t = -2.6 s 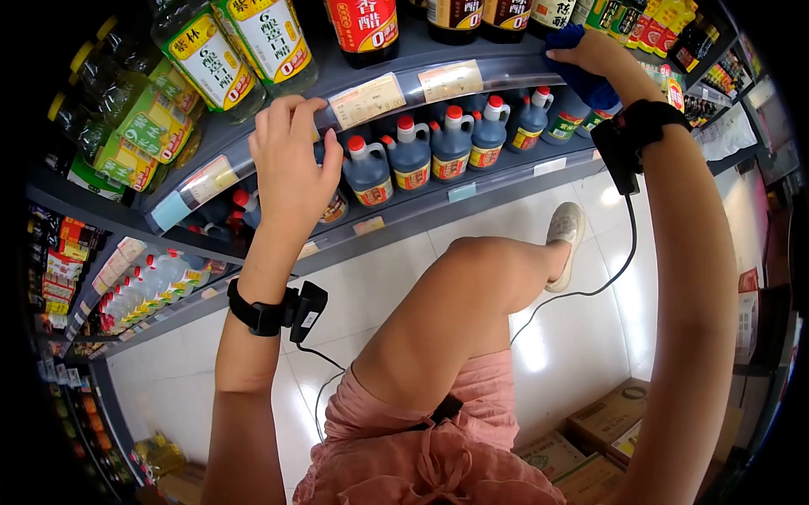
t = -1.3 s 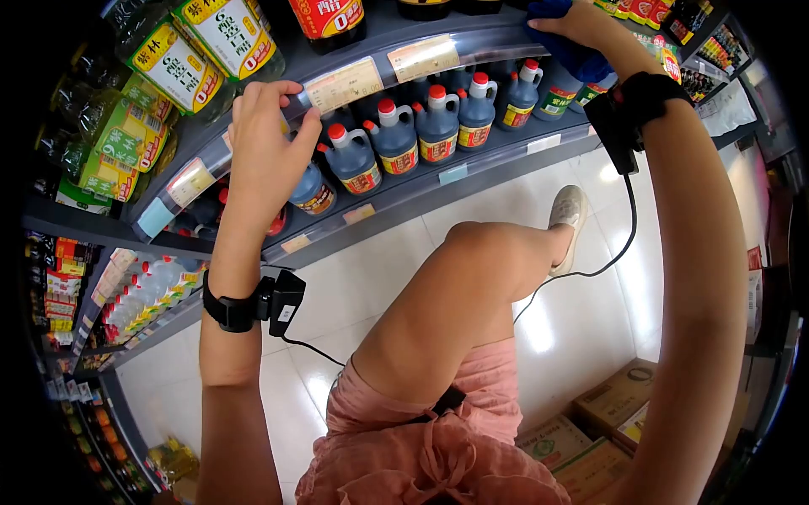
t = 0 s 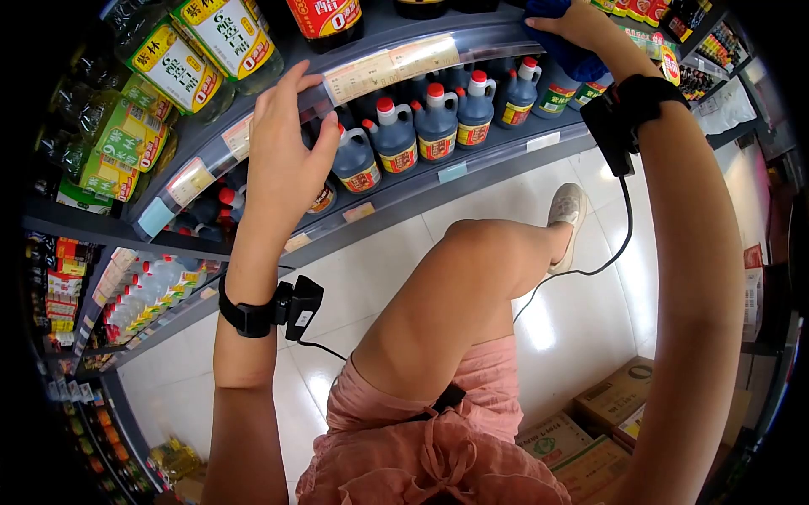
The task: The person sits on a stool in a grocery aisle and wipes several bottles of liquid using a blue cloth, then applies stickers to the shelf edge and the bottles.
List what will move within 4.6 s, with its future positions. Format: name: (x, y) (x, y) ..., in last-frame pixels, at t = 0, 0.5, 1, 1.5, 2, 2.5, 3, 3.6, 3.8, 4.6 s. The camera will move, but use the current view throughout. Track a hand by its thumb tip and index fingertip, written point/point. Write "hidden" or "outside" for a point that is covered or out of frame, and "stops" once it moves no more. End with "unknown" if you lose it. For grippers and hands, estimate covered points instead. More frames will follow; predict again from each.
blue cloth: (566, 44) (566, 42) (563, 44) (557, 41) (546, 103) (502, 77) (497, 76) (464, 140) (460, 150) (514, 188)
left hand: (327, 112)/(310, 60) (352, 85)/(348, 48) (558, 307)/(584, 290) outside (200, 345)/(203, 336) (223, 224)/(228, 212) (219, 210)/(222, 196) (215, 191)/(204, 153) (212, 182)/(204, 146) (218, 163)/(221, 141)
right hand: (531, 25)/(560, 19) (529, 25)/(560, 20) (522, 22)/(564, 21) (525, 23)/(560, 13) (538, 113)/(521, 49) (501, 95)/(449, 29) (487, 92)/(444, 29) (464, 147)/(444, 71) (455, 161)/(441, 97) (503, 169)/(504, 172)

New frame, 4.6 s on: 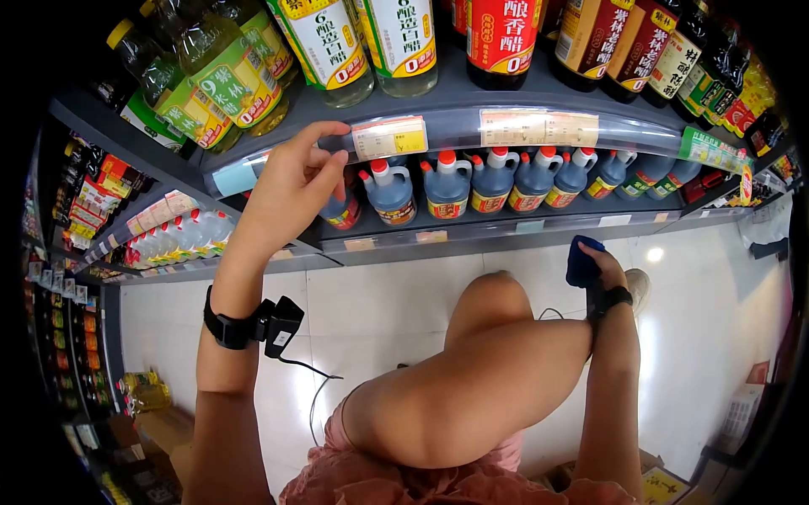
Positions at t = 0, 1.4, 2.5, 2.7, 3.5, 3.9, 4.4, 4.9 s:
blue cloth: (583, 261) (577, 285) (581, 289) stops
white and yellow price tag: (389, 138) (409, 135) stops
left hand: (344, 157)/(350, 133) (353, 159)/(377, 126) (335, 171)/(355, 131) (335, 173)/(359, 131) (341, 178)/(366, 131) (341, 173)/(366, 130) (361, 151)/(365, 123) (362, 136)/(366, 120)
right hand: (579, 241)/(577, 243) (573, 267)/(574, 267) (576, 272)/(577, 272) stops

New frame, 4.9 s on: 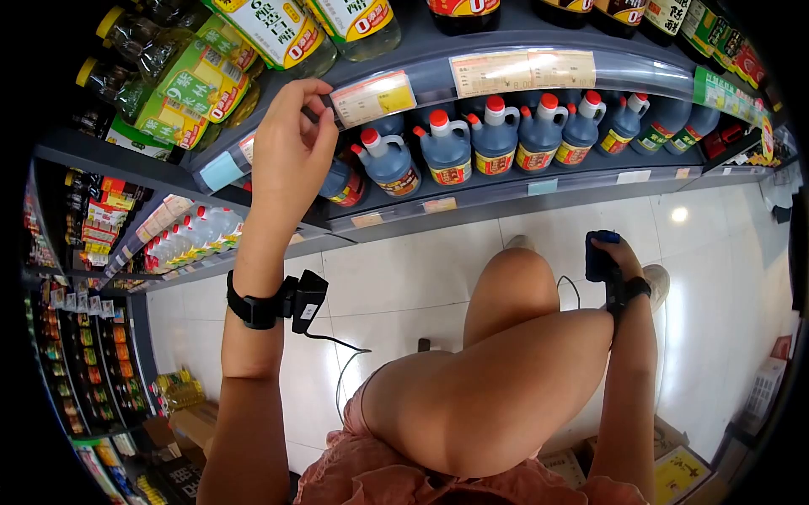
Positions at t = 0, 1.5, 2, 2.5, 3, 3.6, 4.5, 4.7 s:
blue cloth: (599, 255) (597, 254) (600, 256) (585, 260) (584, 249) (589, 260) (598, 266) (598, 265)
white and yellow price tag: (373, 98) (405, 90) (417, 87) stops
white and yellow price tag: (248, 146) (248, 146) (248, 146) (248, 146) (248, 146) (262, 145) (319, 118) (329, 115)
left hand: (327, 108)/(327, 90) (363, 85)/(355, 85) (375, 80)/(366, 80) (364, 98)/(350, 82) (235, 172)/(225, 156) (239, 141)/(234, 141) (286, 116)/(279, 119) (293, 111)/(286, 115)
right hand: (592, 237)/(595, 236) (592, 236)/(593, 235) (594, 238)/(596, 238) (578, 240)/(579, 242) (574, 231)/(576, 231) (582, 241)/(585, 241) (591, 247)/(593, 247) (591, 247)/(593, 247)

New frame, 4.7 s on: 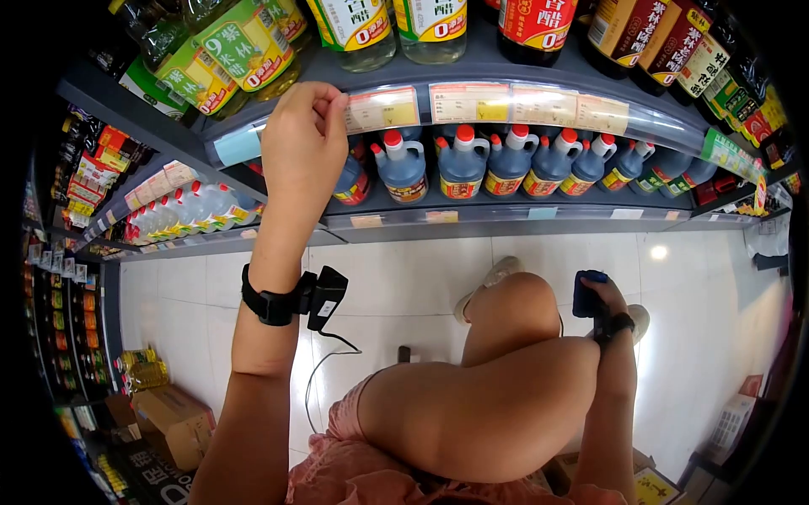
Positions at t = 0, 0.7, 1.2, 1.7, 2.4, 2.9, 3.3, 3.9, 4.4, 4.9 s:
blue cloth: (587, 293) (585, 292) (586, 293) (586, 294) (570, 282) (574, 284) (577, 284) (581, 285) (577, 279) (576, 261)
white and yellow price tag: (382, 110) (389, 109) stops
light blue card: (238, 146) (238, 146) (238, 146) (238, 146) (239, 146) (242, 144) (243, 144) (243, 128) (245, 124) (250, 129)
left hand: (343, 97)/(334, 99) (353, 94)/(343, 99) (359, 92)/(349, 97) (375, 104)/(363, 86) (215, 171)/(208, 146) (226, 154)/(218, 137) (224, 143)/(219, 134) (218, 130)/(211, 125) (225, 130)/(219, 124) (230, 118)/(227, 112)
right hand: (583, 275)/(583, 275) (582, 273)/(582, 273) (583, 274)/(583, 275) (583, 275)/(583, 276) (564, 264)/(565, 262) (568, 265)/(570, 263) (574, 266)/(575, 264) (577, 268)/(577, 266) (573, 261)/(574, 260) (572, 243)/(574, 240)

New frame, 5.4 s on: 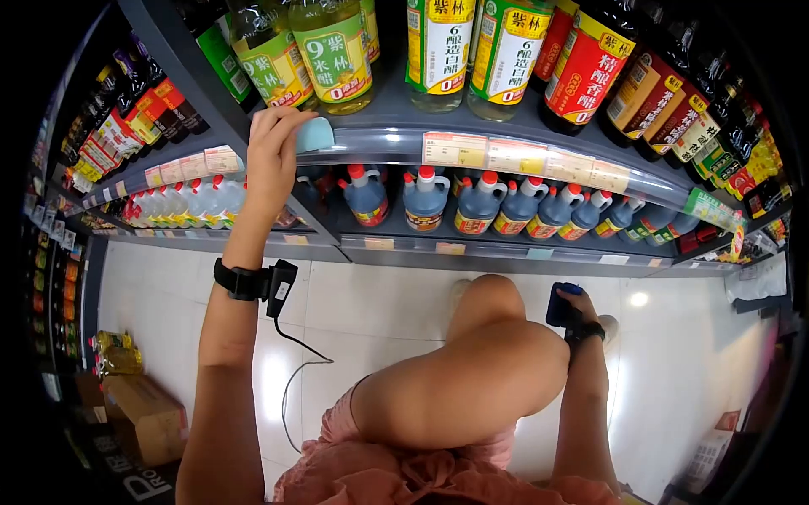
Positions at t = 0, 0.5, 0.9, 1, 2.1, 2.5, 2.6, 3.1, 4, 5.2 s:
blue cloth: (562, 304) (582, 288) (613, 291) (620, 295) (569, 478) (547, 490) (565, 476) (586, 434) (508, 295) (509, 292)
light blue card: (312, 135) (313, 135) (313, 137) (317, 141) (448, 413) (515, 414) (533, 418) (573, 375) stops
white-backed price tag: hidden hidden hidden hidden (444, 435) (482, 445) (515, 402) (510, 285) hidden (461, 280)
left hand: (296, 124)/(310, 110) (303, 131)/(307, 120) (304, 131)/(314, 119) (306, 130)/(312, 125) (452, 449)/(468, 423) (529, 421)/(529, 412) (543, 381)/(539, 374) (528, 258)/(534, 278) (484, 229)/(531, 242) (470, 229)/(500, 250)
right hand: (559, 285)/(561, 283) (584, 269)/(587, 269) (621, 271)/(617, 275) (630, 276)/(627, 273) (636, 466)/(581, 417) (593, 492)/(557, 430) (611, 473)/(579, 422) (605, 422)/(601, 398) (524, 274)/(525, 256) (501, 293)/(544, 263)

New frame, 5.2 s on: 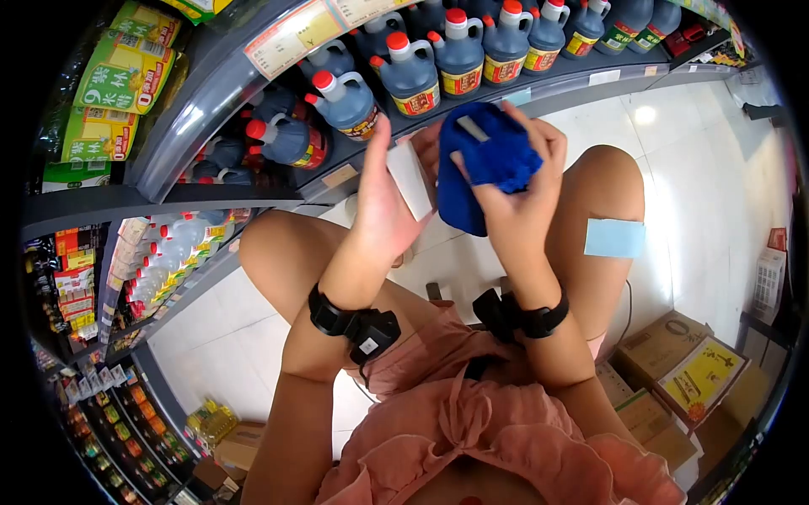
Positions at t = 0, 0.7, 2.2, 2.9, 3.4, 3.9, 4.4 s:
blue cloth: (480, 164) (482, 247) (520, 256) (476, 207) (464, 206) (470, 205) (471, 209)
white-backed price tag: (411, 179) (362, 166) (398, 140) hidden hidden hidden (444, 140)
left hand: (382, 112)/(445, 115) (349, 129)/(402, 76) (377, 145)/(377, 127) (425, 157)/(443, 116) (468, 203)/(450, 119) (423, 154)/(451, 106) (398, 131)/(464, 113)
right hand: (472, 170)/(508, 104) (503, 230)/(460, 167) (573, 255)/(488, 150) (457, 207)/(485, 129) (443, 200)/(459, 136) (466, 172)/(465, 144) (476, 166)/(463, 151)

